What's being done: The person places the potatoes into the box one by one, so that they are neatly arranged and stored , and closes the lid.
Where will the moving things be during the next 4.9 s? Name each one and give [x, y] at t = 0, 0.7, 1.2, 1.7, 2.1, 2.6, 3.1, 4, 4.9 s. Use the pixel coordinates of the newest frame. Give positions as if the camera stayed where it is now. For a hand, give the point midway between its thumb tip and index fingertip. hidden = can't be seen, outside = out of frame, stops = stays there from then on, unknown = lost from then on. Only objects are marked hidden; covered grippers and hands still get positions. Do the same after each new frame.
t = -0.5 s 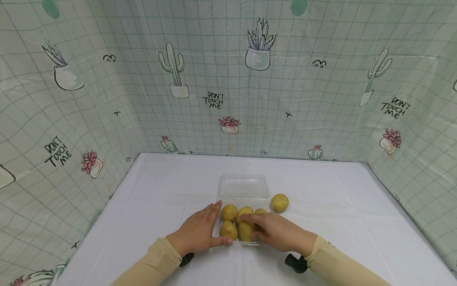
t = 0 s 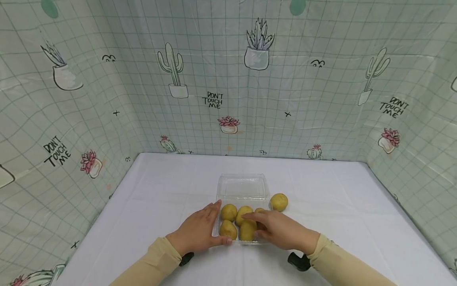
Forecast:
right hand: [249, 225] [247, 225] [249, 222] [252, 222] [262, 211] [281, 201] [284, 199] [279, 201] [277, 203]

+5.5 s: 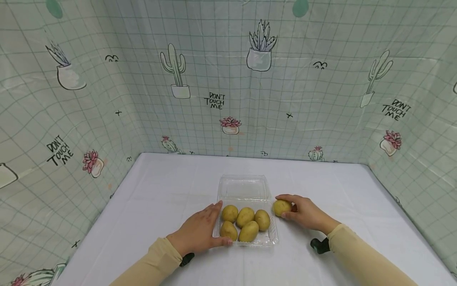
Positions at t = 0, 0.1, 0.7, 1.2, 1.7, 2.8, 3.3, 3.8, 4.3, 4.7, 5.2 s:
plump yellow potato: [282, 208] [284, 208] [288, 207] [285, 206] [278, 210] [269, 222] [268, 223] [268, 226] [267, 227] stops
right hand: [280, 205] [281, 206] [284, 205] [282, 203] [276, 209] [266, 220] [265, 221] [265, 224] [264, 225] stops

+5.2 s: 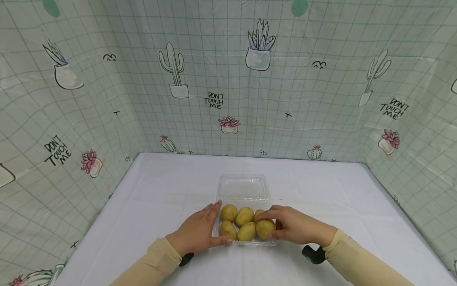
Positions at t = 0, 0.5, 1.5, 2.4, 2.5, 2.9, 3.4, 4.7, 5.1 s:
right hand: [264, 227] [263, 227] [262, 230] [262, 229] [262, 229] [262, 229] [262, 228] [264, 205] [266, 202]

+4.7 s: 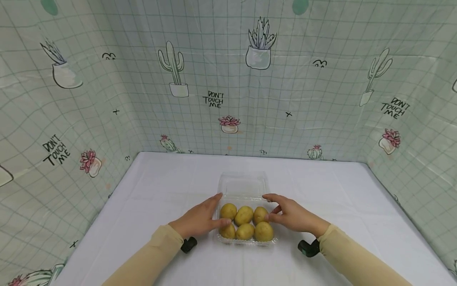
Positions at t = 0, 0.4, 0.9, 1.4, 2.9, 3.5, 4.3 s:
clear plastic clamshell box: [244, 211] [244, 209] [245, 206] [245, 208] [245, 216] [245, 219] [245, 220]
left hand: [227, 205] [228, 202] [227, 197] [226, 194] [221, 206] [217, 209] [221, 211]
right hand: [264, 205] [266, 202] [268, 197] [268, 195] [281, 213] [280, 213] [279, 222]

